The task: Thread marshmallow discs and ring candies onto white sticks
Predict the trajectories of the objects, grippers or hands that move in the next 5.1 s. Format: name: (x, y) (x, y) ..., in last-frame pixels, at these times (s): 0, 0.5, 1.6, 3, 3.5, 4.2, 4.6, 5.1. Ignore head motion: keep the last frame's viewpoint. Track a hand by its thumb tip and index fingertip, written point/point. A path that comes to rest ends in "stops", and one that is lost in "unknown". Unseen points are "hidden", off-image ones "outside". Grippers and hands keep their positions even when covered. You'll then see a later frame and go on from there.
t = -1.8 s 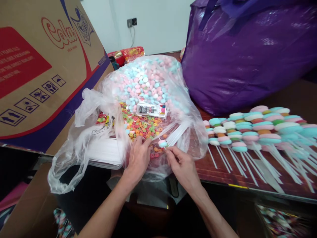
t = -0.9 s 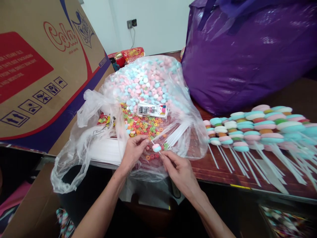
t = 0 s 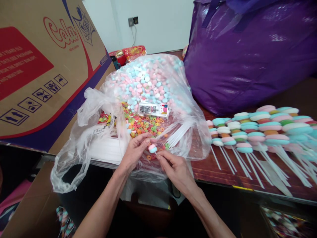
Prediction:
white stick with marshmallow candy: (153, 149) (157, 147) (163, 143) (158, 149) (156, 149) (155, 149) (159, 150) (169, 147)
orange ring candy: (149, 139) (151, 141) (160, 138) (154, 145) (153, 144) (153, 145) (159, 144) (167, 143)
pink and blue marshmallow disc: hidden hidden (148, 138) (146, 135) (147, 136) (150, 139) (159, 143) (165, 139)
left hand: (152, 139)/(152, 135) (153, 139)/(155, 136) (148, 138)/(150, 139) (151, 136)/(147, 134) (150, 137)/(148, 133) (150, 141)/(153, 137) (156, 144)/(160, 141) (152, 139)/(156, 138)
right hand: (158, 155)/(156, 162) (158, 150)/(160, 160) (163, 147)/(164, 156) (163, 158)/(158, 156) (161, 158)/(156, 160) (159, 156)/(157, 161) (161, 154)/(160, 163) (171, 154)/(170, 160)

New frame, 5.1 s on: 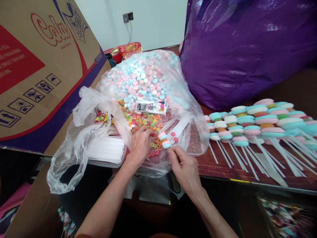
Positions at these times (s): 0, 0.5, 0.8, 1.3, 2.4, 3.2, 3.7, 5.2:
white stick with marshmallow candy: (166, 144) (167, 144) (167, 144) (167, 144) (165, 143) (161, 145) (159, 147) (157, 147)
orange ring candy: (164, 140) (165, 140) (165, 140) (165, 140) (163, 139) (159, 141) (156, 143) (156, 144)
pink and blue marshmallow disc: (162, 136) (163, 135) (163, 136) (163, 135) (160, 134) (156, 137) (153, 139) (154, 141)
left hand: (150, 137)/(154, 136) (147, 138)/(151, 136) (146, 138)/(151, 137) (152, 138)/(156, 134) (149, 136)/(152, 136) (151, 133)/(149, 131) (152, 137)/(151, 132) (128, 127)/(130, 126)
right hand: (169, 151)/(168, 157) (170, 151)/(168, 156) (169, 151)/(168, 156) (169, 151)/(166, 155) (169, 151)/(164, 151) (167, 153)/(162, 151) (165, 153)/(160, 154) (163, 153)/(160, 158)

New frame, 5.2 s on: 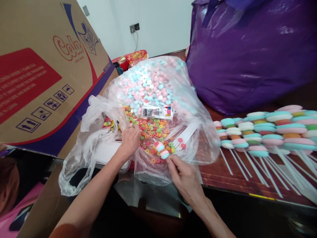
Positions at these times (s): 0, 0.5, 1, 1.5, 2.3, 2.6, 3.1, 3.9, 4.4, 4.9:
orange ring candy: (162, 151) (162, 151) (161, 151) (168, 148) (168, 148) (168, 148) (167, 148) (162, 152) stops
pink and blue marshmallow disc: (160, 147) (160, 148) (158, 148) (166, 144) (166, 144) (166, 144) (166, 144) (159, 147) stops
red ring candy: (158, 144) (157, 144) (156, 144) (164, 140) (164, 139) (163, 140) (163, 140) (156, 143) stops
white marshmallow disc: hidden (144, 131) (148, 134) (154, 134) (152, 139) (156, 144) (155, 142) (152, 138) (153, 138) (156, 139)
left hand: (134, 132)/(136, 131) (139, 133)/(140, 135) (147, 135)/(147, 137) (155, 136)/(152, 137) (154, 140)/(155, 139) (154, 142)/(160, 143) (156, 149)/(163, 152) (154, 140)/(153, 135) (153, 141)/(154, 133) (153, 141)/(157, 135)

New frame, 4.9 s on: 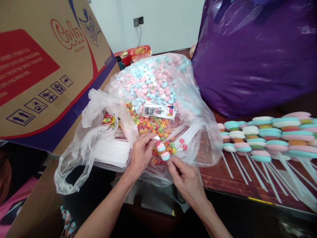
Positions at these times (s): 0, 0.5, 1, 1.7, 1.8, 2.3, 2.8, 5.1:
white stick with marshmallow candy: (164, 155) (167, 154) (167, 154) (174, 156) (214, 150) (222, 144) (220, 143) (220, 143)
orange ring candy: (163, 152) (165, 152) (166, 151) (172, 153) (213, 148) hidden hidden hidden
pink and blue marshmallow disc: (161, 147) (164, 148) (164, 148) (170, 150) (211, 142) (218, 137) (216, 136) (216, 136)
red ring candy: (158, 143) (161, 144) (162, 145) (167, 147) (208, 137) hidden hidden hidden
white marshmallow disc: (157, 138) (160, 140) (162, 143) (164, 144) (206, 134) (215, 132) hidden hidden
clear plastic bag of marshmallows and ring candies: (159, 106) (159, 106) (159, 106) (159, 106) (159, 106) (159, 106) (156, 107) (202, 108)
left hand: (154, 140)/(158, 134) (158, 142)/(163, 138) (160, 145)/(162, 141) (158, 143)/(157, 136) (161, 145)/(160, 142) (158, 144)/(158, 145) (146, 139)/(150, 149) (172, 158)/(173, 149)
right hand: (169, 161)/(168, 169) (171, 161)/(169, 167) (172, 159)/(168, 165) (190, 172)/(181, 177) (229, 174)/(218, 173) (233, 160)/(224, 156) (180, 163)/(177, 153) unknown

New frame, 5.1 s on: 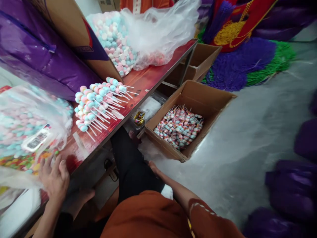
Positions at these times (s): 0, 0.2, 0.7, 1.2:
clear plastic bag of marshmallows and ring candies: (30, 129) (27, 132) (26, 129) (44, 122)
left hand: (66, 161)/(66, 155) (64, 161)/(64, 155) (64, 162)/(63, 154) (86, 168)/(91, 157)

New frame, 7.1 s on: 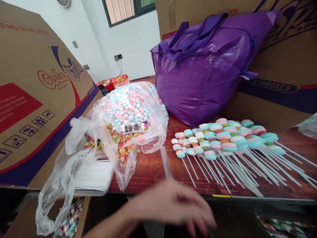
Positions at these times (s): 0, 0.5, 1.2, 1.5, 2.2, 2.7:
stack of printed candy wrappers: (135, 128) (135, 128) (134, 136) (138, 154) (136, 160) (138, 175)
clear plastic tray of gold twist ties: hidden (172, 184) (162, 170) (161, 161) stops
left hand: (184, 177)/(188, 182) (137, 128)/(138, 127) (135, 132)/(134, 130) (139, 145)/(142, 144) (137, 151)/(140, 148) (143, 163)/(147, 160)

